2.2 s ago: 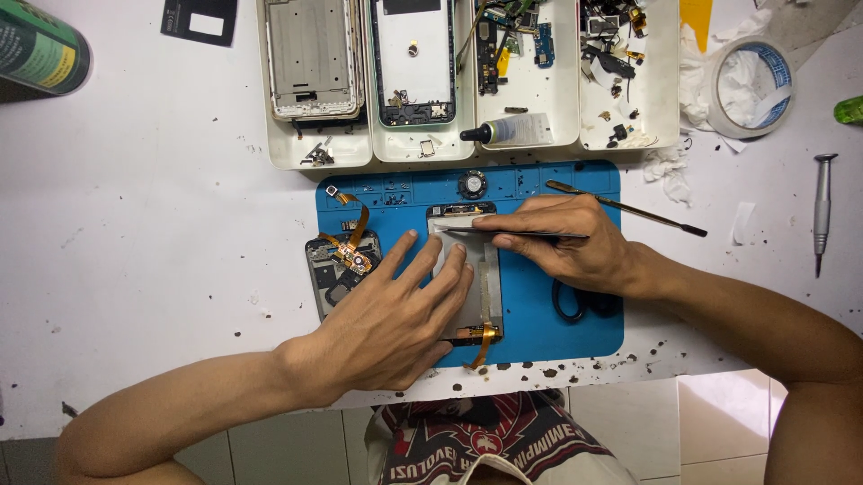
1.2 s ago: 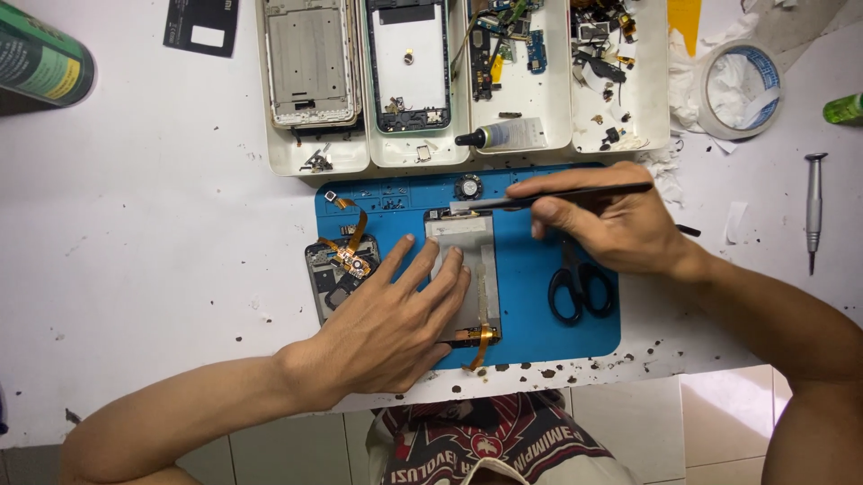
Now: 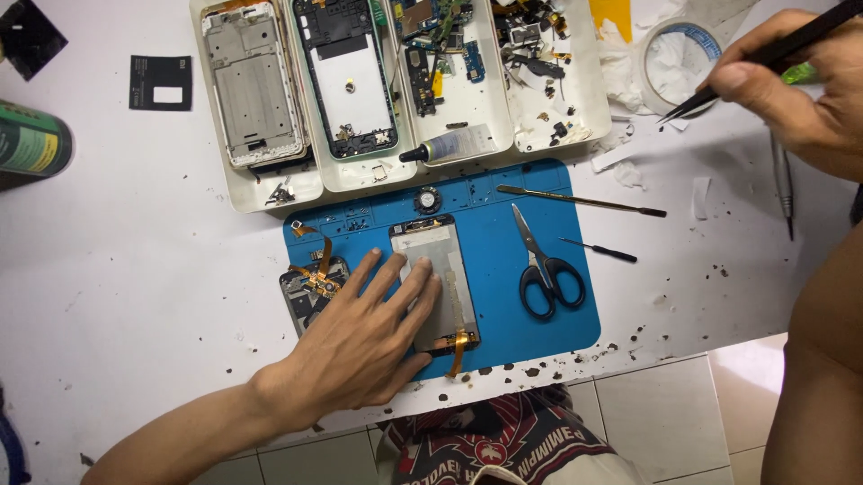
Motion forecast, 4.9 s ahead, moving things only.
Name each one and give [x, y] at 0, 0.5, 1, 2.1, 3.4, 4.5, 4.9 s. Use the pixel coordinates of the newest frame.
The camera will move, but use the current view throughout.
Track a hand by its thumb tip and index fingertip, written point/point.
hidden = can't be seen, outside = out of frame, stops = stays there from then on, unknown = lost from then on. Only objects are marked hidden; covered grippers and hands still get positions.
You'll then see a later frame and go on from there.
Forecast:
phone display panel with orange flex cable: [434, 286] [434, 286] [436, 285] [432, 290] [430, 275] [417, 289] [417, 292]
black tweezers: [769, 57] [600, 198] [542, 215] [561, 169] [529, 252] [479, 279] [479, 286]
left hand: [438, 363]/[440, 281] [414, 333]/[431, 277] [360, 302]/[434, 248] [394, 317]/[465, 288] [429, 336]/[430, 257] [398, 373]/[361, 259] [400, 389]/[356, 261]
right hand: [718, 64]/[719, 66] [566, 225]/[560, 227] [528, 229]/[529, 256] [542, 174]/[550, 211] [487, 273]/[463, 254] [468, 306]/[441, 254] [469, 300]/[441, 255]

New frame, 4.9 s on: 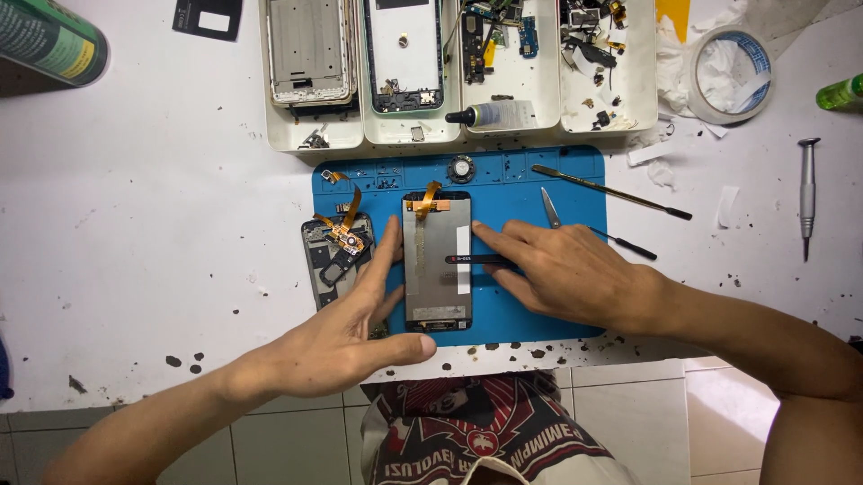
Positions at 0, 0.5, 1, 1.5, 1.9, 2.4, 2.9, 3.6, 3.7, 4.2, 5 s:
black tweezers: [504, 261] [520, 238] [537, 204] [543, 205] [538, 210] stops
left hand: [430, 339]/[393, 214] [426, 335]/[387, 208] [432, 333]/[443, 286] [436, 327]/[443, 270] stops
right hand: [493, 274]/[472, 225] [512, 245]/[484, 223] [496, 228]/[484, 209] [496, 220]/[487, 209] [495, 222]/[485, 211] [496, 227]/[486, 217] [496, 231]/[486, 220] [496, 225]/[488, 214] [497, 222]/[489, 214] [492, 229]/[482, 218] [493, 229]/[483, 218]

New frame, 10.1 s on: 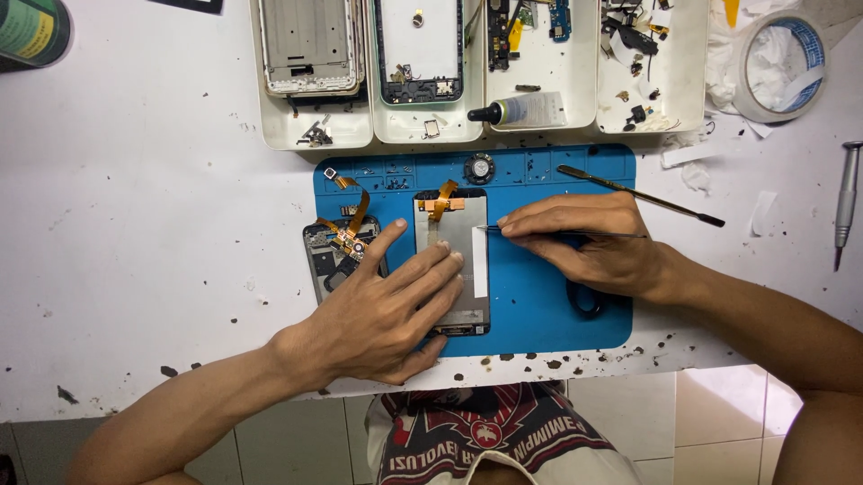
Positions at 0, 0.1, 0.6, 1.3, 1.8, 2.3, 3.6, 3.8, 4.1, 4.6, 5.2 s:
black tweezers: [566, 233] [566, 232] [562, 235] [579, 256] [565, 283] [565, 286] [566, 293] [566, 296] [565, 297] [561, 285] [562, 286]
right hand: [513, 247]/[506, 234] [514, 246]/[506, 235] [513, 249]/[504, 235] [524, 277]/[513, 263] [526, 309]/[510, 300] [526, 308]/[510, 301] [527, 315]/[511, 308] [529, 321]/[512, 313] [529, 319]/[513, 312] [521, 306]/[503, 300] [523, 309]/[506, 299]

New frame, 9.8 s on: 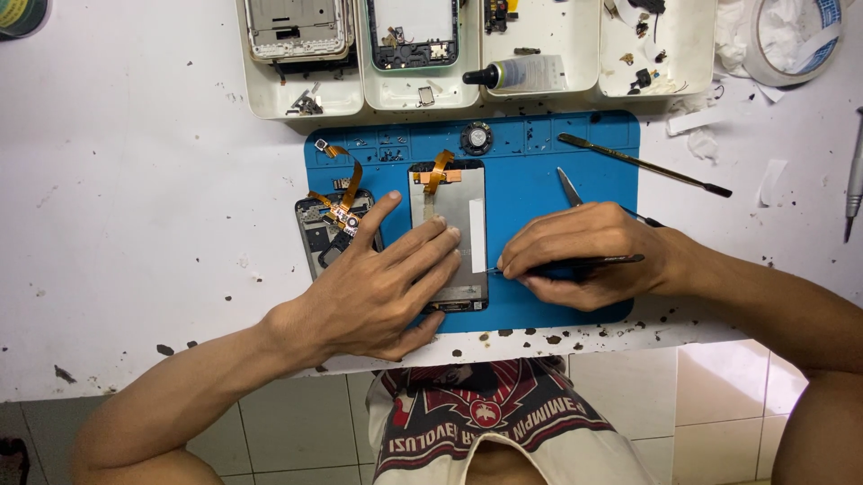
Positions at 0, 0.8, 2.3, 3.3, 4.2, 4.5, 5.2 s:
black tweezers: [565, 264] [560, 261] [559, 264] [563, 260] [565, 247] [557, 190] [558, 166]
left hand: [447, 318]/[457, 259] [446, 319]/[458, 259] [445, 316]/[457, 259] [445, 317]/[457, 260] [443, 327]/[465, 268] [440, 321]/[480, 262] [441, 321]/[481, 275]
right hand: [523, 287]/[506, 278] [523, 285]/[504, 273] [521, 286]/[503, 276] [521, 283]/[504, 276] [518, 273]/[503, 268] [519, 223]/[503, 214] [520, 203]/[500, 198]

